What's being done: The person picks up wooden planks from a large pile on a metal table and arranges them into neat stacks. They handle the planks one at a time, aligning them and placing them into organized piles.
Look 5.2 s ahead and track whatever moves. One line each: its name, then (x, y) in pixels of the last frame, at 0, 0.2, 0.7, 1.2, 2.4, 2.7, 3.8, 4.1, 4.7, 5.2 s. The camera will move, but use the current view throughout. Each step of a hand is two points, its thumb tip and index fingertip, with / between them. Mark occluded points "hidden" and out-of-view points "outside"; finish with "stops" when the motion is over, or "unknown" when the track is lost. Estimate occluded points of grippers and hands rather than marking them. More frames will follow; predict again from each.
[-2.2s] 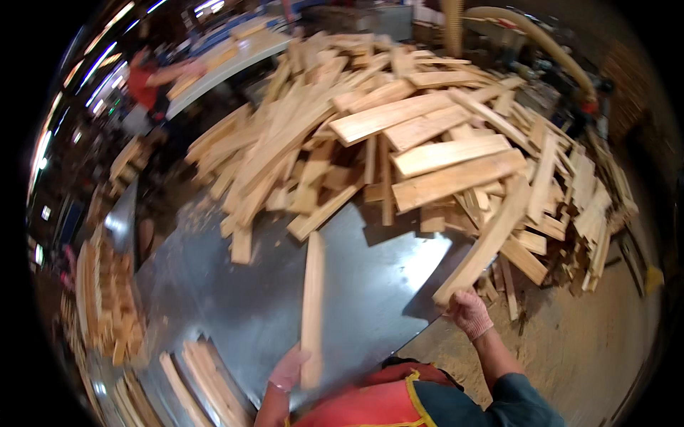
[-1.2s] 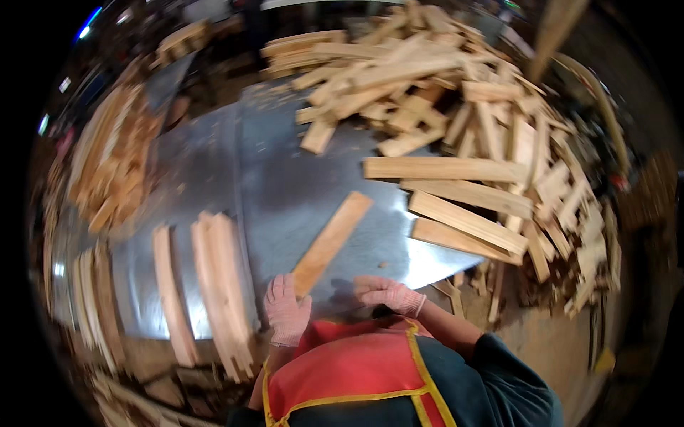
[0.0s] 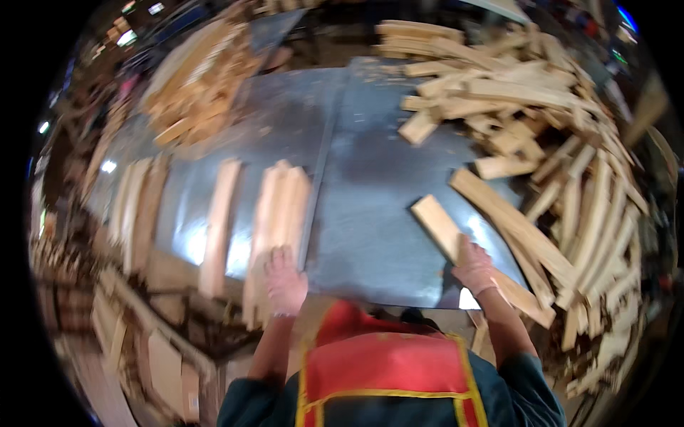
short tan wooden plank: (295, 224) (294, 240) (294, 240) (294, 240) hidden hidden hidden hidden hidden hidden
orange-tinted wooden plank: (508, 288) (499, 283) (392, 277) (350, 231) hidden hidden hidden hidden hidden hidden
pale wooden plank: (449, 235) (439, 192) (426, 206) (390, 182) (308, 213) (310, 212) (310, 221) stops
long wooden plank: (511, 224) (511, 224) (511, 224) (492, 243) (482, 247) stops
short light wooden plank: (524, 262) (524, 262) (524, 262) (505, 215) (532, 257) (532, 257) (532, 257) (532, 257) (532, 257) (522, 239)
light wooden plank: hidden hidden (561, 288) (516, 262) (519, 251) (519, 251) (519, 251) (519, 251) (519, 251) (506, 242)
wide knotted wooden plank: hidden hidden hidden hidden (567, 213) (514, 238) (605, 61) hidden hidden hidden
short pale wooden plank: hidden hidden hidden hidden hidden hidden hidden (596, 214) (661, 196) (661, 196)
golden wooden plank: hidden hidden (576, 163) (576, 163) (576, 163) (576, 163) (576, 163) (576, 163) (539, 203) hidden
left hand: (303, 274)/(288, 248) (370, 290)/(360, 254) (410, 261)/(411, 250) (356, 246)/(355, 235) (294, 276)/(274, 253) (293, 275)/(278, 248) (390, 318)/(388, 289) (407, 318)/(405, 295) (398, 312)/(400, 288) (381, 317)/(384, 295)
right hand: (454, 268)/(462, 236) (450, 232)/(466, 200) (525, 250)/(555, 246) (502, 257)/(512, 237) (550, 262)/(568, 243) (496, 291)/(483, 267) (587, 178)/(587, 173) (549, 221)/(549, 221) (469, 282)/(465, 266) (503, 254)/(523, 237)

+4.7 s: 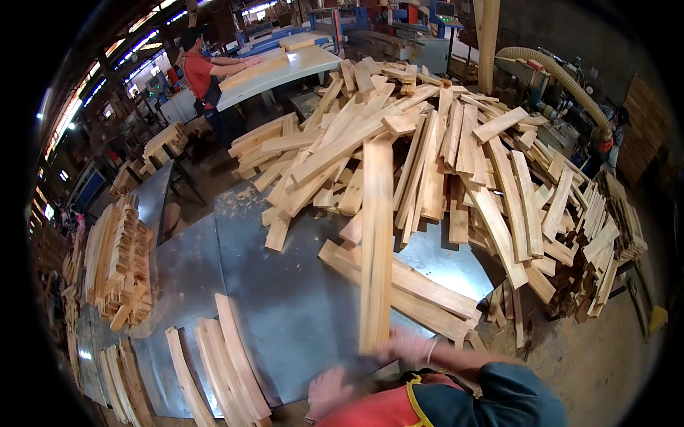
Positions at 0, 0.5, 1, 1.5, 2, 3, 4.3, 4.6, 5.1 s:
long wooden plank: (399, 301) (386, 291) (357, 308) (307, 319) (302, 323) (309, 334) hidden hidden hidden
short light wooden plank: (427, 283) (407, 271) (386, 292) (281, 342) (238, 347) (249, 378) hidden hidden hidden
light wooden plank: (411, 286) (400, 280) (371, 287) (319, 323) (317, 335) (302, 347) hidden hidden hidden
long pale wooden plank: hidden hidden hidden hidden (491, 236) (390, 282) hidden hidden hidden
short tan wooden plank: hidden hidden hidden hidden hidden hidden (529, 219) (495, 215) (412, 54)
wide wooden plank: hidden hidden hidden hidden hidden hidden (495, 234) (495, 234) (466, 221)
left hand: (349, 388)/(339, 370) (341, 398)/(332, 380) (367, 347)/(352, 337) (304, 357)/(293, 352) (275, 383)/(251, 368) (322, 380)/(318, 361) (358, 362)/(337, 335) (380, 367)/(363, 343) (397, 381)/(378, 360)
right hand: (374, 340)/(368, 327) (408, 289)/(418, 262) (389, 317)/(398, 295) (328, 367)/(320, 347) (431, 297)/(436, 285) (424, 337)/(410, 314) (517, 254)/(533, 245) (501, 255)/(511, 232) (457, 201)/(471, 179)

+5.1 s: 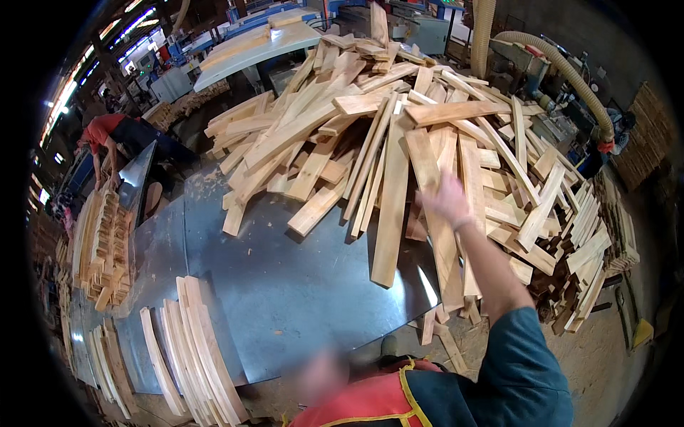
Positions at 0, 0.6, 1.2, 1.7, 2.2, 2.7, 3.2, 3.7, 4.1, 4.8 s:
wide wooden plank: (436, 213) (336, 285) (273, 193) (248, 265) (248, 265) (248, 265) (248, 265) (277, 275) (219, 326) (232, 330)
long tan wooden plank: hidden hidden (359, 195) (326, 246) (287, 293) (263, 309) (212, 331) stops
long beige wooden plank: (392, 197) (392, 197) (392, 197) (392, 197) (392, 197) (392, 197) (400, 207) (349, 249) (330, 276) (261, 305)
left hand: (341, 376)/(326, 352) (303, 348)/(302, 331) (283, 302)/(278, 275) (316, 338)/(309, 327) (299, 355)/(294, 337) (276, 352)/(282, 350) (230, 365)/(211, 348) (255, 314)/(251, 307) (244, 372)/(228, 361) (267, 369)/(255, 354)
right hand: (421, 193)/(443, 168) (342, 294)/(323, 274) (301, 311)/(295, 286) (367, 247)/(378, 234) (297, 330)/(298, 313) (303, 330)/(305, 317) (410, 225)/(414, 218) (371, 266)/(386, 251) (331, 304)/(331, 296) (340, 301)/(343, 283)

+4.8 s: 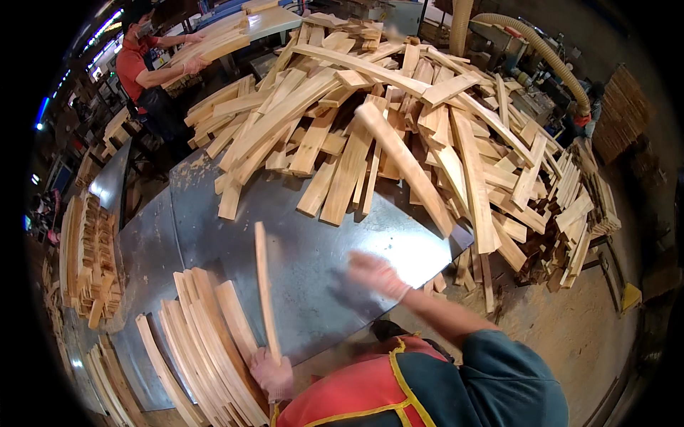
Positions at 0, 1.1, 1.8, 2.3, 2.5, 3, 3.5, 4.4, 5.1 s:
long beige wooden plank: (266, 294) (247, 351) hidden hidden hidden hidden hidden hidden hidden
pair of wooden planks: hidden (320, 275) (228, 324) (230, 332) (230, 332) (230, 332) (230, 332) hidden hidden
narrow pale wooden plank: hidden hidden (377, 158) (377, 158) (365, 174) (309, 285) (242, 339) (244, 350) hidden
short golden wooden plank: hidden hidden hidden hidden hidden hidden hidden (353, 269) (342, 299)
left hand: (284, 360)/(268, 347) (348, 357)/(333, 329) (273, 376)/(243, 361) (295, 347)/(269, 327) (327, 332)/(304, 307) (321, 330)/(313, 323) (286, 353)/(257, 337) (306, 334)/(283, 322) (331, 343)/(320, 332)
right hand: (350, 273)/(349, 256) (327, 309)/(337, 273) (262, 363)/(253, 350) (362, 184)/(371, 187) (347, 209)/(351, 204) (348, 330)/(340, 320) (358, 215)/(370, 207) (350, 281)/(355, 270) (326, 269)/(313, 257)

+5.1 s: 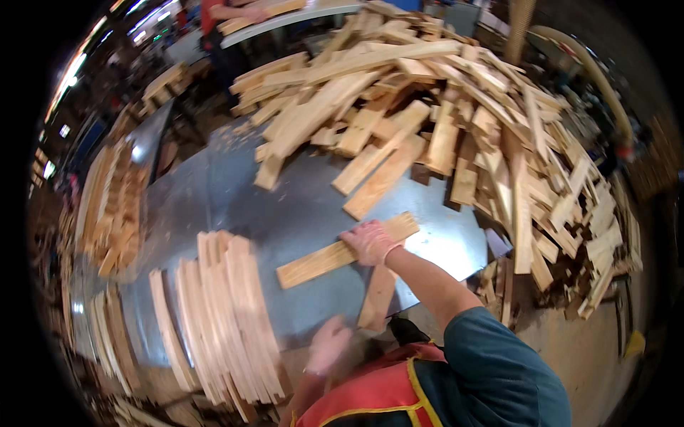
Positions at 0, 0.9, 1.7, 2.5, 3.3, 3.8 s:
yellowish wooden plank: (347, 251) (277, 288) (263, 290) (268, 304) hidden hidden
short golden wooden plank: (378, 294) (378, 294) (378, 294) (363, 280) hidden hidden
long pale wooden plank: (522, 211) (483, 194) (452, 191) (415, 251) (276, 297) hidden
pale wooden plank: hidden hidden (516, 202) (516, 202) (515, 203) (469, 223)
left hand: (349, 330)/(340, 317) (288, 331)/(268, 316) (286, 350)/(264, 334) (353, 321)/(357, 305) (289, 330)/(261, 309) (405, 303)/(396, 268)
right hand: (359, 253)/(348, 239) (478, 227)/(488, 207) (406, 266)/(410, 247) (404, 277)/(401, 269) (494, 226)/(483, 227) (449, 283)/(447, 274)

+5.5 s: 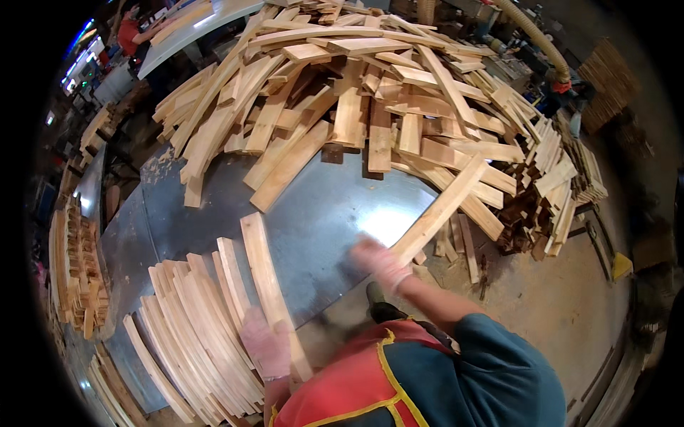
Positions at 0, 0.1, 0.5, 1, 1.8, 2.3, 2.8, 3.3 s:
pale wooden plank: (267, 288) (263, 288) (245, 287) (220, 344) hidden hidden hidden hidden
long knotted wooden plank: (440, 211) (431, 209) (405, 223) (259, 305) hidden hidden hidden hidden
bundle of wooden planks: hidden hidden hidden hidden (254, 300) (145, 215) (260, 294) (244, 324)
left hand: (281, 324)/(251, 308) (287, 316)/(254, 301) (281, 330)/(252, 317) (255, 370)/(231, 372) (239, 321)/(238, 329) (175, 270)/(131, 275) (239, 330)/(217, 311) (281, 414)/(281, 412)
right hand: (357, 263)/(359, 251) (415, 215)/(419, 213) (417, 220)/(413, 215) (282, 287)/(280, 284) (253, 287)/(256, 272) (182, 229)/(181, 199) (282, 281)/(276, 273) (257, 321)/(246, 298)

